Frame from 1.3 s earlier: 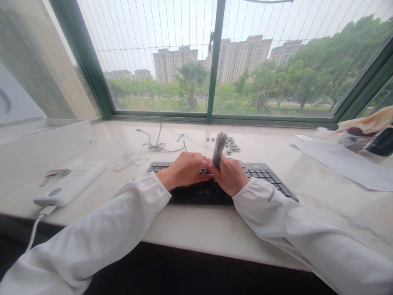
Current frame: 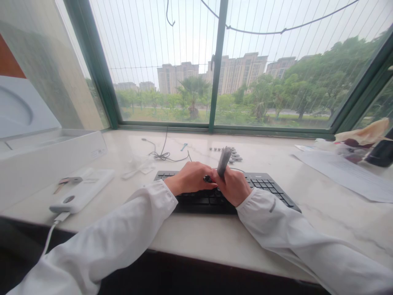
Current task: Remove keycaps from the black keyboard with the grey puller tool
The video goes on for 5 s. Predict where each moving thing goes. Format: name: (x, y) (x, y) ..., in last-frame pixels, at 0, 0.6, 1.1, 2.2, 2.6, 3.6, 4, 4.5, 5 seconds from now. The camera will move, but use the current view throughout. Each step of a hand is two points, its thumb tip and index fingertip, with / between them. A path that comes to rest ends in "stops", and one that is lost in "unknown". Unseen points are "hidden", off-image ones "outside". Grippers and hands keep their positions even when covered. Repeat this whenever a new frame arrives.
grey keycap puller tool: (224, 163) (222, 165) (222, 166) (239, 152) (225, 160) (257, 142) (256, 141) (255, 143) (252, 144)
small black keycap: hidden hidden hidden hidden (215, 172) (203, 159) (207, 159) (220, 150) (219, 151)
left hand: (213, 185)/(214, 183) (214, 185)/(214, 183) (214, 186)/(211, 183) (216, 184)/(216, 179) (213, 176)/(211, 172) (203, 160)/(201, 160) (209, 158)/(205, 159) (221, 151)/(218, 151) (221, 151)/(219, 152)
right hand: (214, 171)/(218, 173) (214, 172)/(217, 174) (214, 173)/(217, 174) (227, 161)/(230, 167) (217, 171)/(220, 179) (255, 151)/(254, 155) (255, 151)/(254, 156) (254, 152)/(254, 157) (251, 154)/(253, 157)

